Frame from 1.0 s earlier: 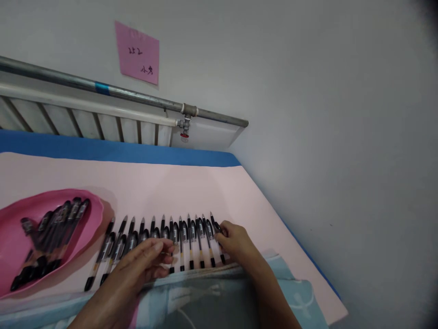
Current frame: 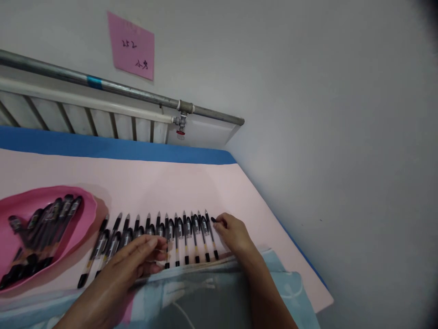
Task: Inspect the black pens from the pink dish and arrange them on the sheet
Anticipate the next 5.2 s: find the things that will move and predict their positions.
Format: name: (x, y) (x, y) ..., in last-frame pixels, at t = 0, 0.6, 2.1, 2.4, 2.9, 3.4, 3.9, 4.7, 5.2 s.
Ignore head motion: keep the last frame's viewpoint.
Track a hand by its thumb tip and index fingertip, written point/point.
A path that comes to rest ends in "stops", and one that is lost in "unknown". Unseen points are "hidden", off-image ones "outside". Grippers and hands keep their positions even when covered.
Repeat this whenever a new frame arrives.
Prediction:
black gel pen: (25, 239) (25, 239) (25, 239) hidden hidden hidden (20, 242) (5, 223) (32, 228)
pen cap: (16, 225) (16, 225) (16, 225) hidden hidden hidden (11, 220) outside (7, 195)
left hand: (157, 238)/(165, 242) (156, 240)/(164, 244) (138, 226)/(145, 228) (10, 198)/(30, 203) outside/(7, 212) outside/(5, 212) (12, 212)/(19, 224) outside/(5, 203) (1, 188)/(38, 188)
right hand: (217, 222)/(215, 221) (220, 222)/(216, 221) (218, 211)/(216, 212) (213, 212)/(212, 210) (192, 222)/(191, 220) unknown

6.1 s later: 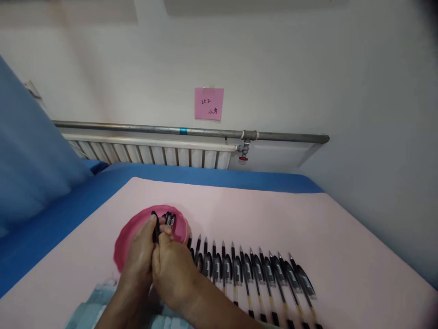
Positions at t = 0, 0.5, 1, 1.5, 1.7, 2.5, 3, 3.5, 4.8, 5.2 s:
black gel pen: (157, 245) (143, 247) (199, 209) (198, 217) (194, 220) (200, 221) (198, 221) (197, 220) hidden (195, 222)
pen cap: (155, 223) (132, 221) (153, 220) (161, 219) (161, 217) (165, 220) (167, 220) (168, 220) (175, 224) (197, 211)
left hand: (159, 214)/(165, 220) (133, 212)/(140, 213) (156, 213)/(161, 219) (169, 216)/(171, 225) (170, 216)/(172, 224) (171, 218)/(175, 224) (174, 218)/(178, 227) (175, 219)/(179, 226) (177, 222)/(178, 236) (178, 219)/(182, 229)

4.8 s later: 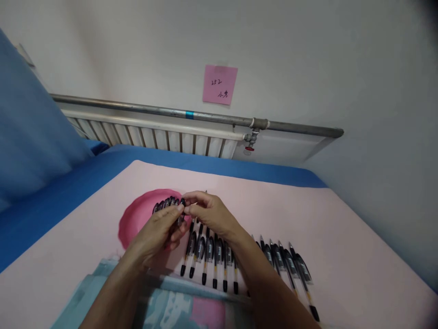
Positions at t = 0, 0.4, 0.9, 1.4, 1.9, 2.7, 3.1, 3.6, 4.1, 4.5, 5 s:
pen cap: (183, 207) (203, 196) (205, 207) stops
black gel pen: hidden hidden hidden hidden hidden (157, 221) (158, 220) (180, 213) (196, 222) (197, 227) (186, 218)
pen cap: hidden hidden hidden hidden hidden (159, 207) (160, 208) (183, 189) (201, 194) (206, 191) (197, 192)
left hand: (183, 205)/(184, 219) (186, 203)/(188, 213) (188, 207)/(189, 217) (187, 207)/(187, 218) (188, 207)/(187, 220) (167, 212)/(160, 220) (168, 212)/(162, 219) (184, 201)/(184, 209) (194, 210)/(199, 203) (201, 209)/(205, 214) (190, 206)/(190, 215)
right hand: (186, 209)/(181, 199) (208, 194)/(207, 191) (211, 204)/(208, 198) (208, 207)/(206, 208) (206, 207)/(203, 204) (210, 201)/(205, 198) (209, 200)/(204, 197) (190, 192)/(179, 200) (198, 194)/(191, 203) (208, 185)/(198, 193) (192, 196)/(191, 202)

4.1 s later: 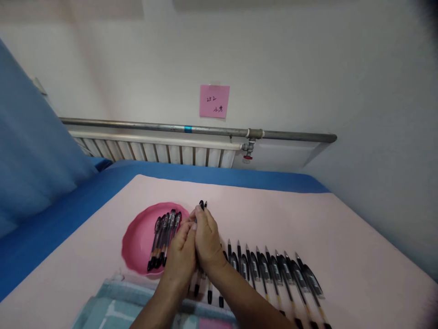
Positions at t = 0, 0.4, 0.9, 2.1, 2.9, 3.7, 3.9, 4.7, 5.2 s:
black gel pen: (198, 236) (199, 241) (187, 232) (209, 229) (207, 227) (208, 228) (207, 227) (208, 225) (208, 223)
pen cap: (202, 207) (207, 204) (198, 205) (218, 208) (218, 211) (213, 217) (213, 219) (213, 221) (216, 215)
left hand: (196, 223)/(201, 216) (203, 223)/(207, 227) (192, 220)/(192, 229) (193, 220)/(196, 224) (191, 221)/(196, 225) (186, 218)/(190, 225) stops
right hand: (199, 207)/(193, 216) (208, 198)/(199, 206) (193, 210)/(192, 215) (213, 212)/(213, 216) (217, 213)/(217, 219) (210, 222)/(211, 224) (207, 225)/(210, 227) (210, 227)/(211, 230) (210, 218)/(213, 223)

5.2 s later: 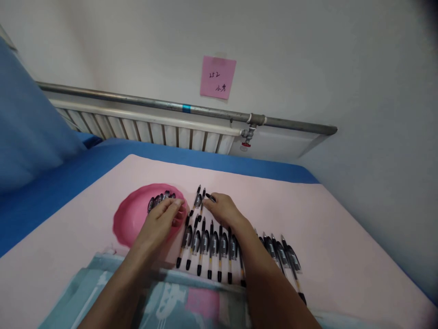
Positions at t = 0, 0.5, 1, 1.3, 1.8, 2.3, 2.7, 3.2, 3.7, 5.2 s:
black gel pen: (147, 220) (147, 220) (147, 220) (147, 220) (147, 220) (147, 220) (159, 212) (164, 203) (177, 211) (185, 214)
pen cap: (151, 204) (151, 204) (151, 204) (151, 204) (151, 204) (151, 204) (159, 198) (160, 182) (185, 184) (191, 187)
left hand: (182, 199)/(186, 206) (185, 199)/(186, 208) (178, 198)/(179, 202) (168, 192)/(170, 195) (147, 186)/(148, 191) (169, 205)/(160, 209) (168, 202)/(160, 206) (162, 189)/(166, 196) (181, 192)/(184, 201) (191, 202)/(190, 206)
right hand: (205, 200)/(207, 205) (215, 201)/(214, 202) (216, 201)/(213, 203) (211, 201)/(209, 201) (211, 200)/(208, 201) (213, 197)/(211, 200) (212, 198)/(211, 201) (213, 194)/(211, 198) (187, 185)/(176, 192) (188, 193)/(189, 200)

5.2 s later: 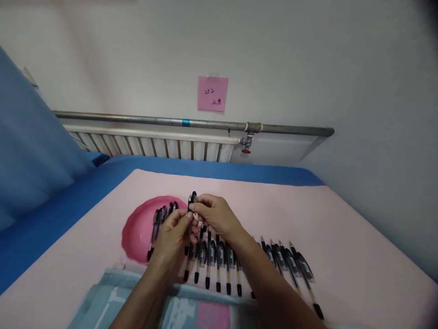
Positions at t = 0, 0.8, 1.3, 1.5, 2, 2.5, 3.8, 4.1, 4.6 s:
black gel pen: (189, 226) (218, 215) (215, 215) stops
pen cap: (193, 199) (223, 195) (219, 197) (219, 198) (220, 204) (217, 214) stops
capped black gel pen: (153, 234) (153, 234) (153, 234) (153, 234) (153, 234) (153, 234) (153, 234) (163, 225) (180, 215)
left hand: (195, 213)/(194, 217) (195, 213)/(197, 215) (194, 212)/(197, 214) (194, 213)/(197, 214) (193, 213)/(195, 215) (185, 210)/(188, 211) (171, 217)/(169, 222) (178, 223)/(173, 229) (186, 210)/(180, 219)
right hand: (191, 205)/(192, 211) (220, 198)/(218, 202) (217, 200)/(216, 204) (217, 201)/(215, 204) (219, 206)/(220, 208) (222, 208)/(220, 211) (222, 205)/(220, 208) (223, 202)/(221, 205) (209, 191)/(205, 198)

